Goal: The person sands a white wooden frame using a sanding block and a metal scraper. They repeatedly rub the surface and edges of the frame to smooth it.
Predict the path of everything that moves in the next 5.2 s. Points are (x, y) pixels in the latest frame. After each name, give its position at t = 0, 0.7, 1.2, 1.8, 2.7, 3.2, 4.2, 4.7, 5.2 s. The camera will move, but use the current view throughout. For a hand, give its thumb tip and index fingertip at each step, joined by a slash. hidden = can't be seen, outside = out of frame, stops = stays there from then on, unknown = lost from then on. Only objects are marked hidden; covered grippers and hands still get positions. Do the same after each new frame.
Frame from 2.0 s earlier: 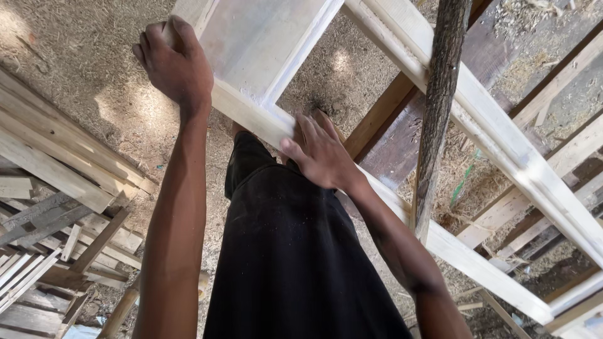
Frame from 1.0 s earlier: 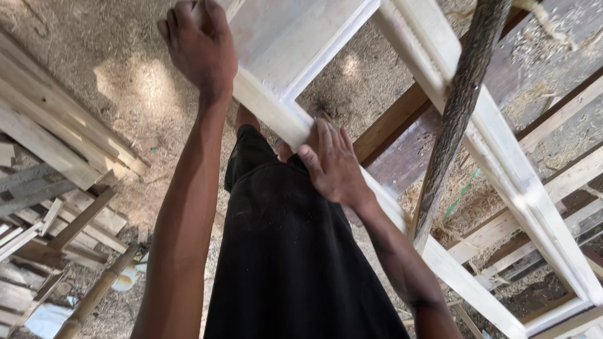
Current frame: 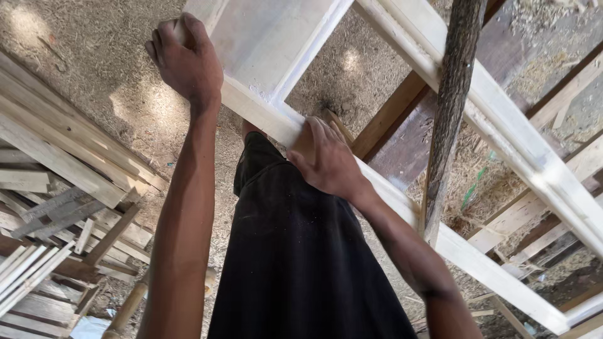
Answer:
dark brown folded sandpaper block: (303, 142) (332, 166) (323, 162) hidden hidden hidden (300, 66) (280, 61) (270, 51)
left hand: (190, 20)/(183, 28) (194, 20)/(189, 27) (192, 24)/(188, 31) (199, 14)/(194, 22) (282, 123)/(292, 101) (225, 1)/outside outside outside outside
right hand: (282, 153)/(309, 111) (315, 172)/(336, 132) (300, 159)/(340, 131) (297, 154)/(322, 147) (320, 159)/(333, 150) (289, 125)/(298, 116) (293, 70)/(297, 62) (269, 71)/(287, 39) (262, 50)/(266, 52)

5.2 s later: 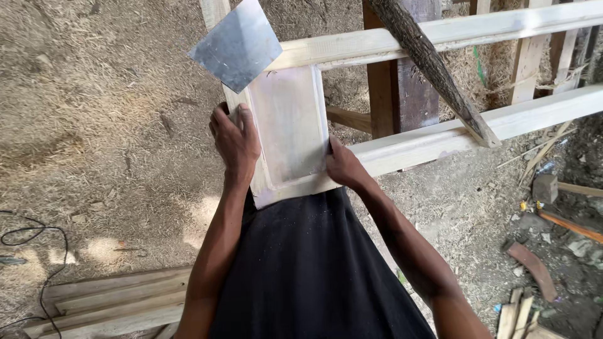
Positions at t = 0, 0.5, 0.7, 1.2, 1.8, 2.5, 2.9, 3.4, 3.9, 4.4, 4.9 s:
dark brown folded sandpaper block: (330, 147) (329, 138) (330, 144) (331, 143) (333, 139) (329, 128) (382, 112) (391, 134) (388, 154) (329, 125) (312, 124)
left hand: (243, 107)/(227, 110) (246, 107)/(227, 104) (244, 104)/(224, 99) (247, 100)/(226, 99) (246, 102)/(229, 102) (244, 100)/(229, 104) (244, 96)/(215, 91) (344, 148)/(327, 145) (335, 135)/(309, 130) (278, 88)/(272, 70) (232, 103)/(200, 97)
right hand: (329, 152)/(325, 148) (326, 146)/(315, 136) (331, 152)/(320, 132) (331, 150)/(326, 131) (333, 142)/(328, 127) (328, 135)/(325, 124) (394, 137)/(379, 112) (402, 148)/(395, 132) (392, 156)/(391, 155) (327, 132)/(323, 120) (312, 132)/(307, 123)

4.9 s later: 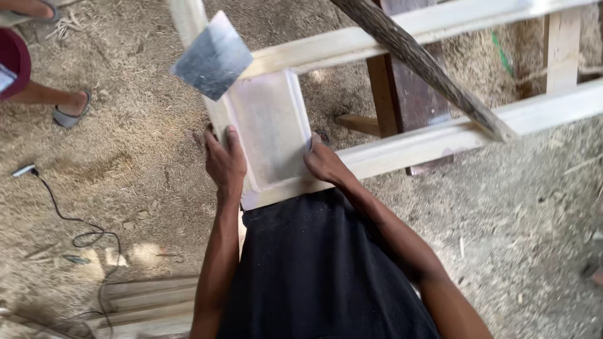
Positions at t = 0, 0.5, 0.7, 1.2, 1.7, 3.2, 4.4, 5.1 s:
dark brown folded sandpaper block: (312, 142) (323, 132) (319, 118) (318, 57) (312, 67) (334, 59) (323, 35) (332, 31)
left hand: (230, 128)/(208, 125) (235, 127)/(218, 125) (235, 125)/(221, 124) (232, 120)/(220, 124) (233, 120)/(221, 123) (226, 112)/(216, 112) (222, 103)/(213, 111) (226, 98)/(217, 103)
right hand: (310, 149)/(308, 141) (329, 132)/(328, 128) (320, 109)/(327, 114) (319, 57)/(321, 70) (312, 60)/(311, 68) (359, 45)/(339, 59) (343, 30)/(320, 43) (361, 20)/(338, 35)

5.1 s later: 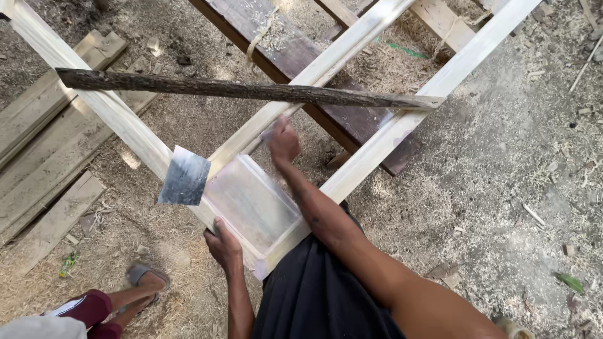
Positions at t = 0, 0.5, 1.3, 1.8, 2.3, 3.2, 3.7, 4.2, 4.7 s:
dark brown folded sandpaper block: (269, 133) (271, 124) (259, 131) (265, 135) (274, 139) (298, 162) (292, 178) (298, 187) (257, 158)
left hand: (217, 220)/(216, 226) (217, 217)/(216, 224) (216, 215)/(214, 221) (217, 218)/(216, 225) (218, 221)/(217, 229) (231, 209)/(224, 219) (252, 223)/(224, 236) (259, 233)/(228, 250) (246, 224)/(227, 238)
right hand: (283, 116)/(276, 132) (285, 114)/(274, 128) (273, 119)/(268, 130) (275, 119)/(272, 133) (279, 127)/(273, 140) (297, 149)/(296, 155) (287, 166)/(287, 168) (293, 180)/(298, 184) (253, 161)/(260, 153)

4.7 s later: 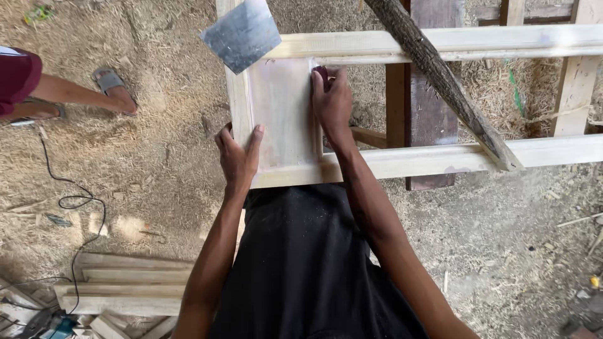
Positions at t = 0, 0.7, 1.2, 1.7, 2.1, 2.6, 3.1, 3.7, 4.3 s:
dark brown folded sandpaper block: (321, 76) (313, 100) (316, 85) (314, 69) (313, 70) (308, 58) (312, 84) (309, 114) (315, 83)
left hand: (261, 131)/(229, 126) (255, 122)/(228, 119) (257, 122)/(231, 121) (257, 120)/(230, 119) (256, 120)/(230, 117) (251, 120)/(229, 119) (252, 120)/(229, 118) (251, 119)/(228, 117) (252, 117)/(231, 113)
right hand: (316, 75)/(327, 73) (313, 92)/(321, 94) (317, 79)/(323, 87) (310, 66)/(317, 71) (308, 66)/(313, 78) (302, 55)/(308, 68) (309, 81)/(313, 91) (303, 105)/(312, 111) (310, 77)/(317, 85)

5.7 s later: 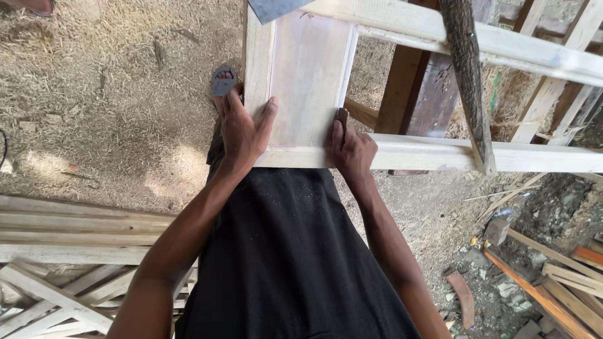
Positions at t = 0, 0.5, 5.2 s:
dark brown folded sandpaper block: (341, 120) (382, 107) (335, 118)
right hand: (338, 120)/(342, 134) (378, 108)/(378, 111) (334, 116)/(331, 120)

